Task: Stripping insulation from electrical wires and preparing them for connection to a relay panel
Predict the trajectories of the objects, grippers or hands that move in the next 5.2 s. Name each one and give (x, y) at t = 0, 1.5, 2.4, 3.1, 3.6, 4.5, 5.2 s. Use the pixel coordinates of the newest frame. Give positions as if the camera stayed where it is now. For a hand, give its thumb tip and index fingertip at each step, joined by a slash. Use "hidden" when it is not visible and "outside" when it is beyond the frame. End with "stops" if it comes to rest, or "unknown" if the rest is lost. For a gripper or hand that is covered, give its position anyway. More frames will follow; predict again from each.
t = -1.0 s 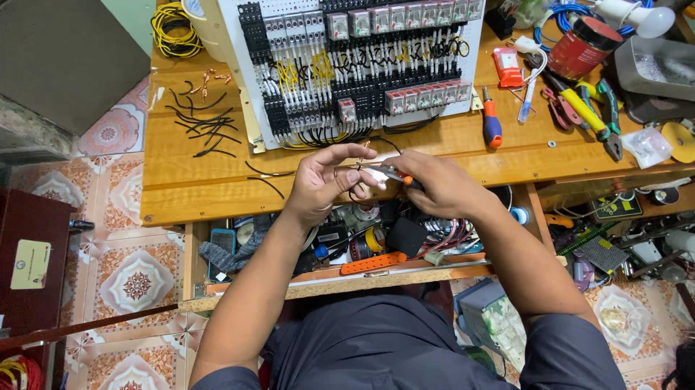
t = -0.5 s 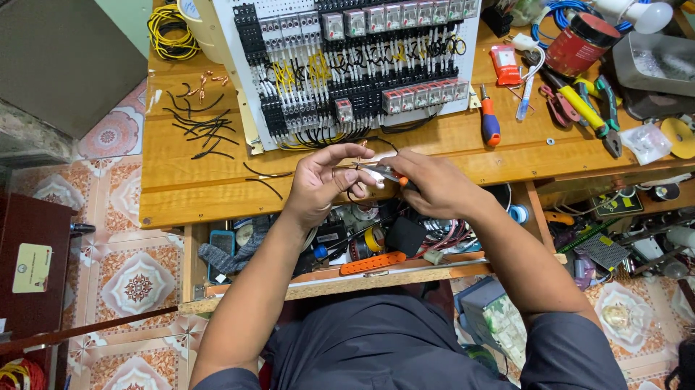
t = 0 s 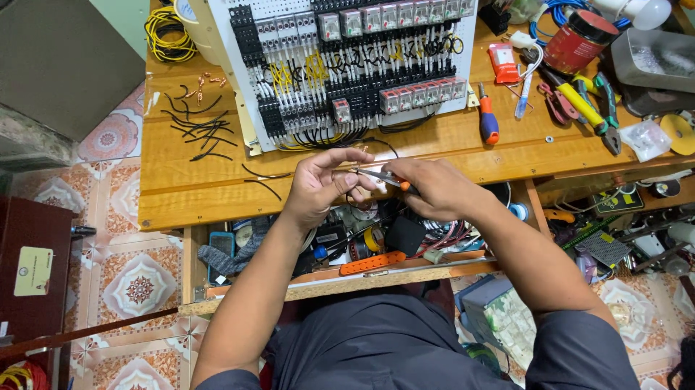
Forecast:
orange-handled wire stripper: (395, 182) hidden (456, 150) (456, 150) (456, 150) (456, 150) (450, 170)
black wire piece: (388, 145) (386, 162) (404, 165) (365, 187) (366, 147) (363, 150) (336, 193)
left hand: (359, 178)/(364, 156) (351, 170)/(358, 144) (366, 180)/(368, 156) (353, 168)/(345, 144) (342, 151)/(336, 126) (335, 144)/(338, 129) (332, 139)/(334, 129)
right hand: (410, 197)/(385, 175) (235, 75)/(246, 72) outside/(327, 371) (374, 192)/(372, 171) (363, 170)/(354, 169) (385, 168)/(388, 154) (479, 126)/(453, 119)

